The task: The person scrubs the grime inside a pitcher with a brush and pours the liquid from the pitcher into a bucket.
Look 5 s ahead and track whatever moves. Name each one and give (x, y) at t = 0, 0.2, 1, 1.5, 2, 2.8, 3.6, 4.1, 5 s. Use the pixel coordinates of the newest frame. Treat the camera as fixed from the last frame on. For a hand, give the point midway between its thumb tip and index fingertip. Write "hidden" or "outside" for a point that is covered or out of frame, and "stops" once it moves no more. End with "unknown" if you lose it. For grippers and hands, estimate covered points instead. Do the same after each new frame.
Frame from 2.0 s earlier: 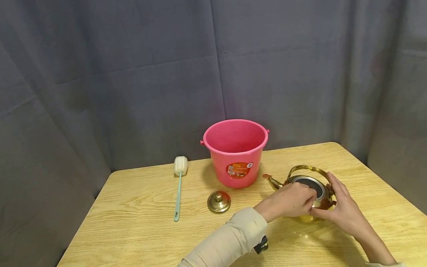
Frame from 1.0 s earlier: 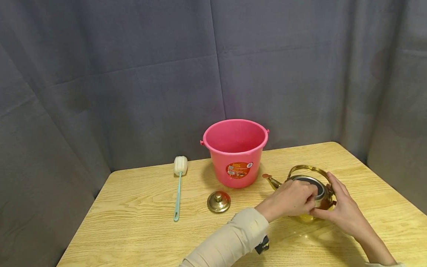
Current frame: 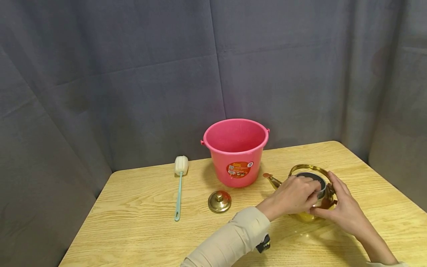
round metal tea strainer: (311, 183) (312, 182) (311, 180) (309, 178) (307, 177) (296, 174) (280, 175) (273, 179) (263, 182)
left hand: (311, 190) (312, 189) (312, 187) (309, 186) (306, 186) (297, 184) (281, 183) (274, 187) (264, 189)

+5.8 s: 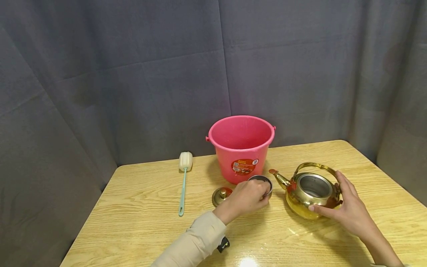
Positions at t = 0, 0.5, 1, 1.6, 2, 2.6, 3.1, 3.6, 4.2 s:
round metal tea strainer: (261, 185) (257, 187) (255, 190) (255, 192) stops
left hand: (263, 193) (259, 195) (256, 196) (254, 198) (254, 199) (254, 199) (258, 196) (260, 188) (244, 181)

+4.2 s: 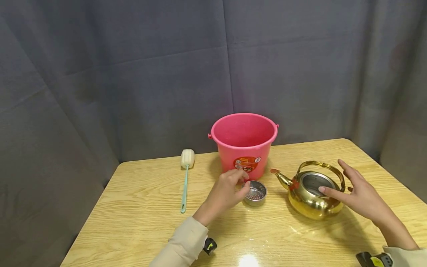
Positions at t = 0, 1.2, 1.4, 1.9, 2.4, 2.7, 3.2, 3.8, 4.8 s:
left hand: (247, 179) (201, 173) (195, 173) (188, 178) (190, 185) (189, 184) (189, 186) (189, 186) (186, 180)

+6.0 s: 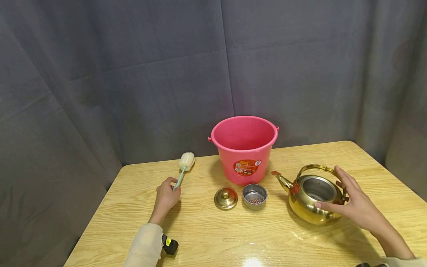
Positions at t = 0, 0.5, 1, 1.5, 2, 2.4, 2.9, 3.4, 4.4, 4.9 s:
sponge brush with mint-green handle: (181, 177) (178, 176) (177, 176) (176, 177) (172, 178) (173, 176) (170, 180) (167, 182) (172, 173) (181, 169)
left hand: (182, 181) (178, 182) (177, 183) (175, 184) (170, 186) (170, 186) (166, 190) (163, 192) (166, 186) (172, 184)

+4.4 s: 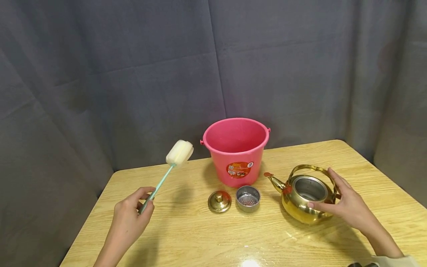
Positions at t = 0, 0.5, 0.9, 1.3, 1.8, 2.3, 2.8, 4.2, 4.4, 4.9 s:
sponge brush with mint-green handle: (164, 178) (173, 174) (179, 171) (192, 168) (210, 167) (223, 168) (240, 173) (270, 183) (273, 186) (279, 190)
left hand: (158, 191) (164, 189) (169, 186) (182, 183) (197, 181) (207, 183) (221, 186) (249, 193) (251, 194) (258, 196)

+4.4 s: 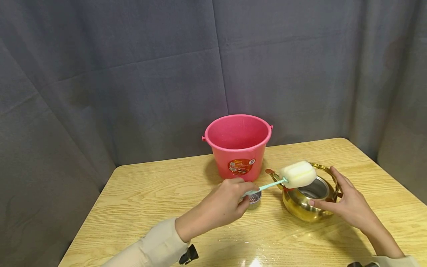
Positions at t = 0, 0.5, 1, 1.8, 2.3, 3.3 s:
sponge brush with mint-green handle: (274, 183) (280, 187) (285, 187) (288, 188) (291, 188) (295, 183)
left hand: (252, 191) (259, 193) (259, 191) (264, 193) (266, 190) (277, 180)

